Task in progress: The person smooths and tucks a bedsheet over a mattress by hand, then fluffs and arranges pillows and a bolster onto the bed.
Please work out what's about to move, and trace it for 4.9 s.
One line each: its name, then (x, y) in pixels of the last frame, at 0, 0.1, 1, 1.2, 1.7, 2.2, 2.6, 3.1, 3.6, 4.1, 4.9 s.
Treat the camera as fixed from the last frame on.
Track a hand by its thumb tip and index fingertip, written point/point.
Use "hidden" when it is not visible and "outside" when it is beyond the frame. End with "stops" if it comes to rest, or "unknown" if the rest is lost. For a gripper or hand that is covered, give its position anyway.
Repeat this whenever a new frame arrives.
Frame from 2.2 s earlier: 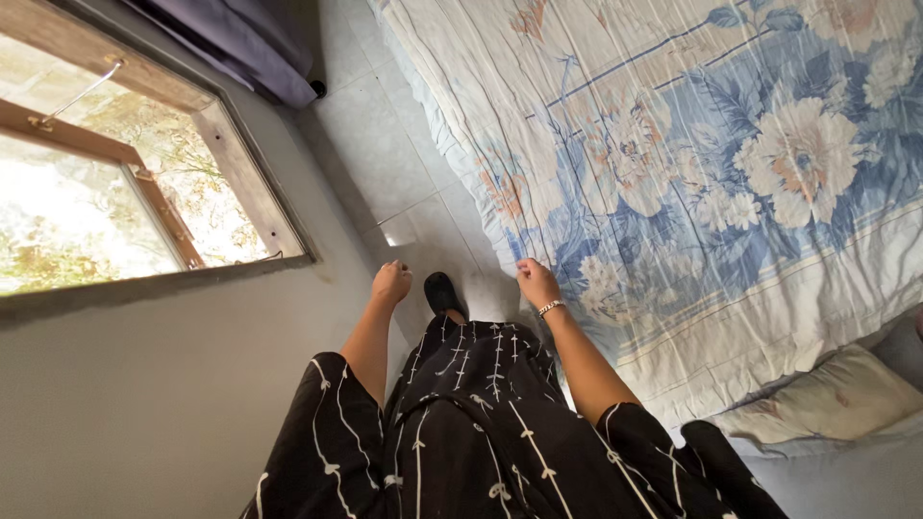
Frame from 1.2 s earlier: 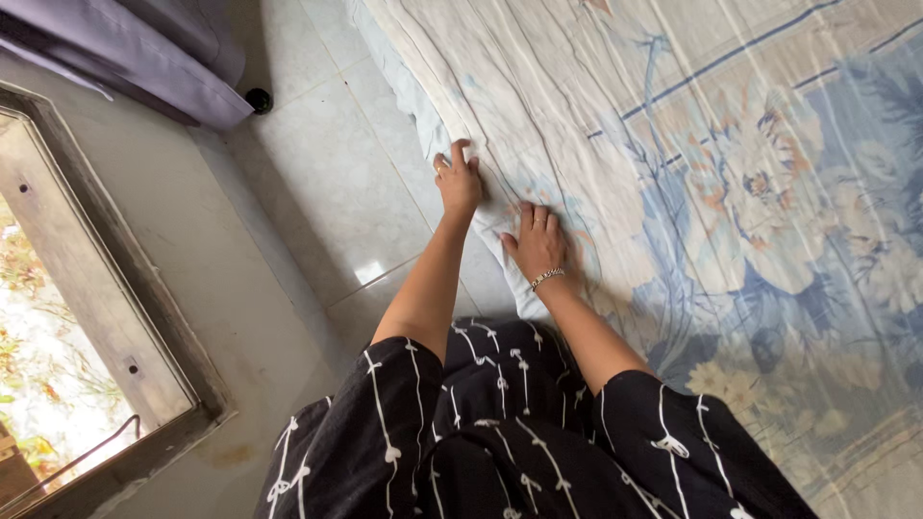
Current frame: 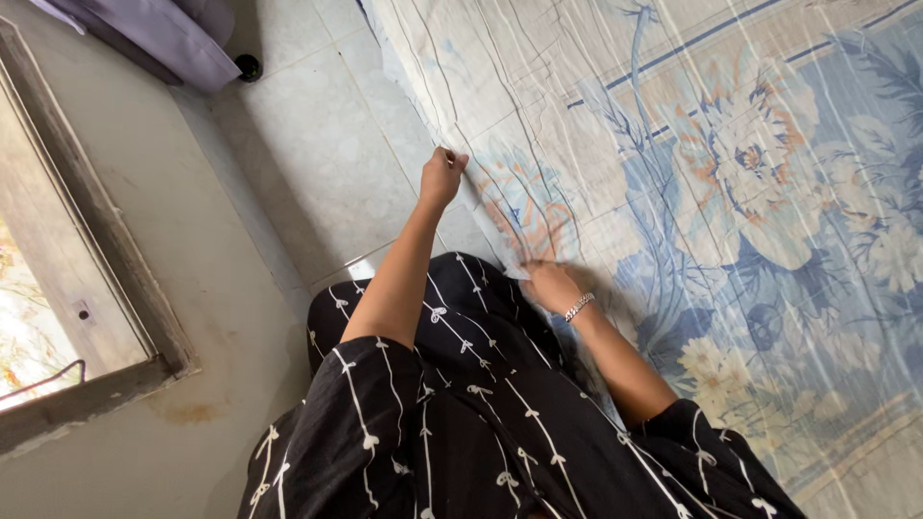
blue and cream floral bedsheet: (707, 173) (712, 161) (644, 68) (606, 8) outside outside outside outside outside outside outside
left hand: (465, 156)/(448, 155) (462, 157)/(447, 158) (360, 145)/(351, 144) (365, 125)/(359, 126) outside outside outside outside outside outside outside
right hand: (521, 284)/(536, 270) (514, 298)/(521, 289) (441, 108)/(441, 93) (393, 22)/outside (376, 30)/outside outside outside outside outside outside outside

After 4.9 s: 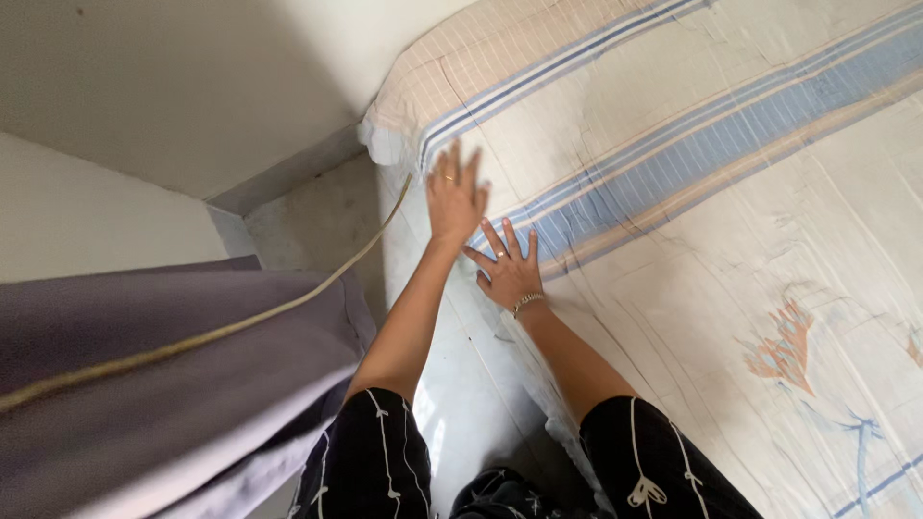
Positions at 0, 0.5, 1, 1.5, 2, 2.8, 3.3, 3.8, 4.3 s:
blue and cream floral bedsheet: (692, 216) (846, 357) outside outside outside outside outside outside outside
left hand: (463, 174)/(454, 136) (597, 294)/(596, 254) (623, 407)/(623, 372) (605, 488)/(593, 472) (611, 505)/(592, 499) outside outside outside outside
right hand: (480, 276)/(464, 248) (633, 388)/(627, 377) outside/(621, 507) outside outside outside outside outside outside

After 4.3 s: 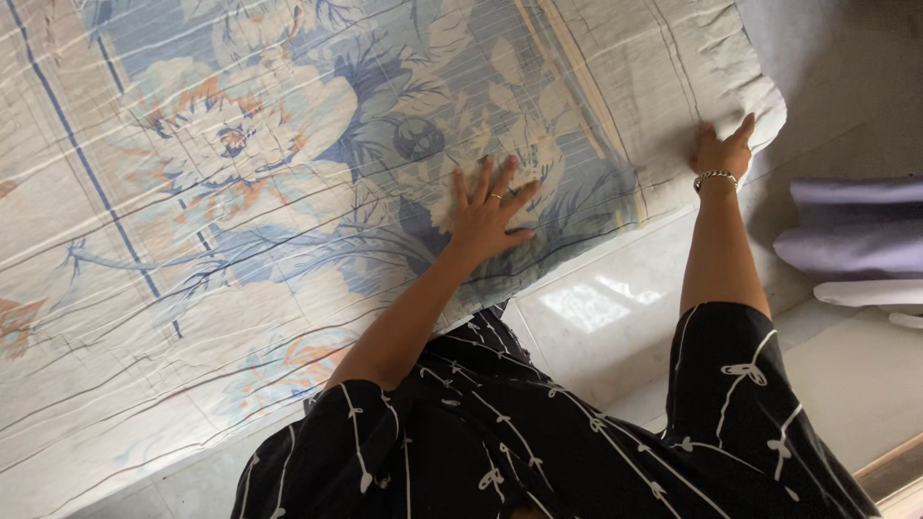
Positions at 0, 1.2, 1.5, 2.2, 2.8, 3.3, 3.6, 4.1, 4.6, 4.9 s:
blue and cream floral bedsheet: (332, 166) (310, 106) (305, 122) (308, 177) (261, 220) (200, 264) (182, 256) (141, 302) (39, 305) (38, 269)
left hand: (530, 238)/(536, 188) (527, 143)/(525, 95) (506, 132)/(505, 105) (427, 171)/(421, 145) (354, 242)/(334, 212) (308, 375)/(298, 359) (160, 384)/(113, 385) (110, 454)/(101, 451) (75, 434)/(31, 427) (50, 498)/outside
right hand: (718, 116)/(741, 110) outside (468, 70)/(465, 53) (537, 146)/(544, 112) (368, 206)/(360, 176) (320, 322)/(299, 300) (253, 337)/(230, 318) (255, 424)/(261, 415) (139, 457)/(98, 450) (150, 476)/(163, 464)

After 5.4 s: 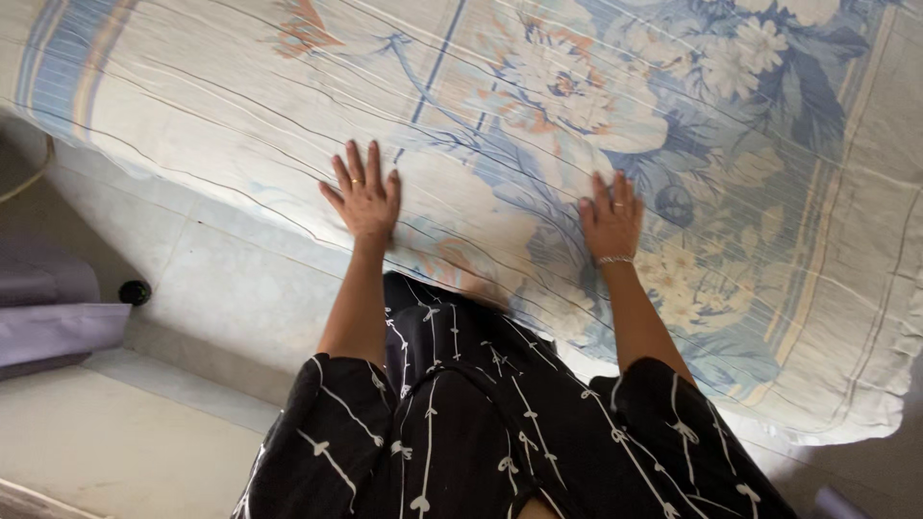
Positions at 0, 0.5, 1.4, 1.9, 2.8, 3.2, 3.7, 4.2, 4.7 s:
blue and cream floral bedsheet: (534, 130) (536, 157) (517, 88) (502, 99) (498, 37) stops
left hand: (394, 173)/(371, 141) (494, 186)/(477, 152) (519, 200)/(510, 163) (522, 197)/(513, 159) (519, 255)/(485, 204) (640, 337)/(600, 261) (730, 228)/(731, 131) outside outside
right hand: (582, 202)/(597, 174) (731, 241)/(754, 232) (569, 212)/(578, 180) (565, 210)/(576, 178) (677, 252)/(680, 233) outside outside outside outside

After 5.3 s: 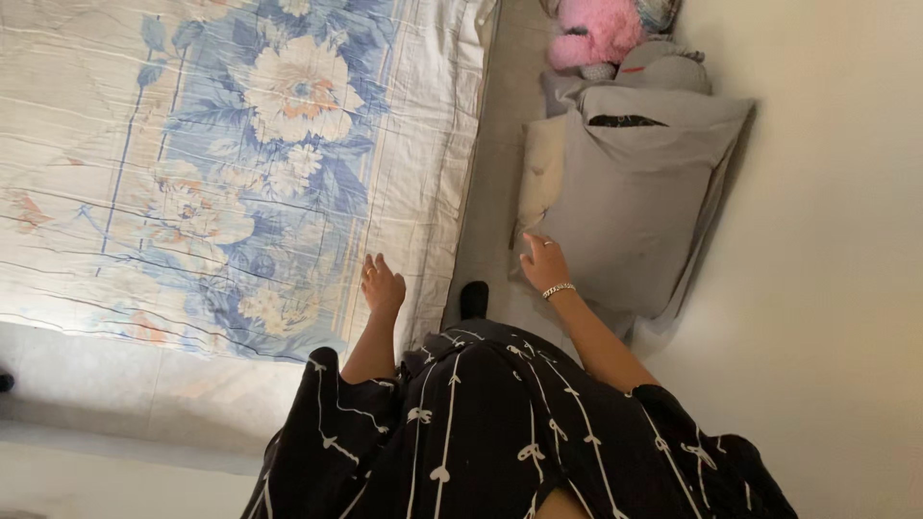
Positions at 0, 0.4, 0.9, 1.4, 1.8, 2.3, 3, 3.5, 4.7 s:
blue and cream floral bedsheet: (216, 151) (216, 151) (216, 151) (216, 151) (216, 151) outside (364, 61) (371, 69) outside
left hand: (398, 274)/(378, 252) (439, 213)/(420, 187) (451, 134)/(434, 120) (445, 53)/(434, 48) outside outside (482, 43)/(448, 35) (479, 42)/(475, 38) outside
right hand: (522, 257)/(525, 237) (511, 189)/(510, 170) (540, 77)/(536, 68) outside outside outside (479, 4)/(463, 6) outside outside

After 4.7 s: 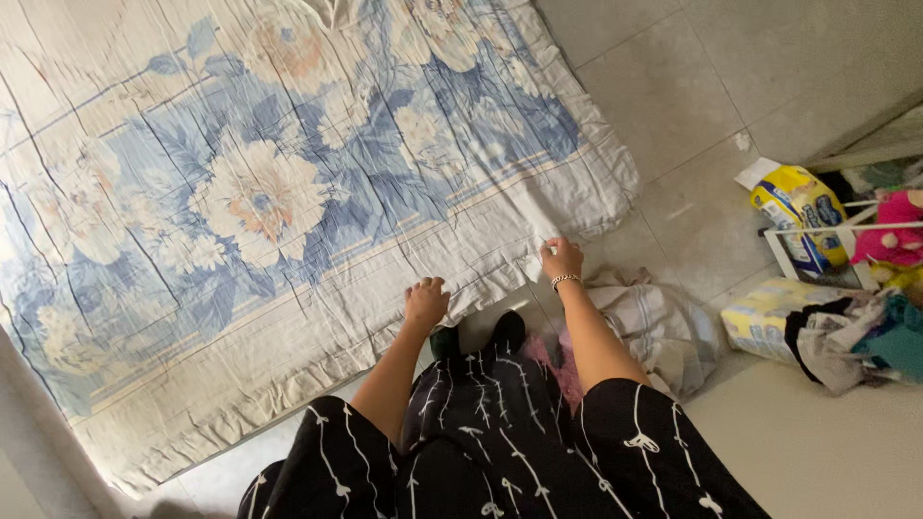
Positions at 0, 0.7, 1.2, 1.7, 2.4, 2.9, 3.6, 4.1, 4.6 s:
blue and cream floral bedsheet: (274, 173) (334, 171) (334, 171) (334, 171) (334, 171) (334, 171) (482, 65) (507, 68) (512, 68)
left hand: (447, 297)/(440, 284) (528, 230)/(512, 213) (578, 194)/(559, 181) (644, 123)/(620, 117) (710, 111)/(693, 117) (688, 115)/(675, 122) (607, 137)/(581, 145) (599, 149)/(589, 144) (613, 153)/(600, 146)
right hand: (541, 245)/(549, 239) (645, 236)/(648, 207) (713, 154)/(709, 122) (773, 38)/(757, 9) outside outside/(652, 2) (564, 64)/(548, 75) (541, 69)/(539, 75) (564, 59)/(559, 68)

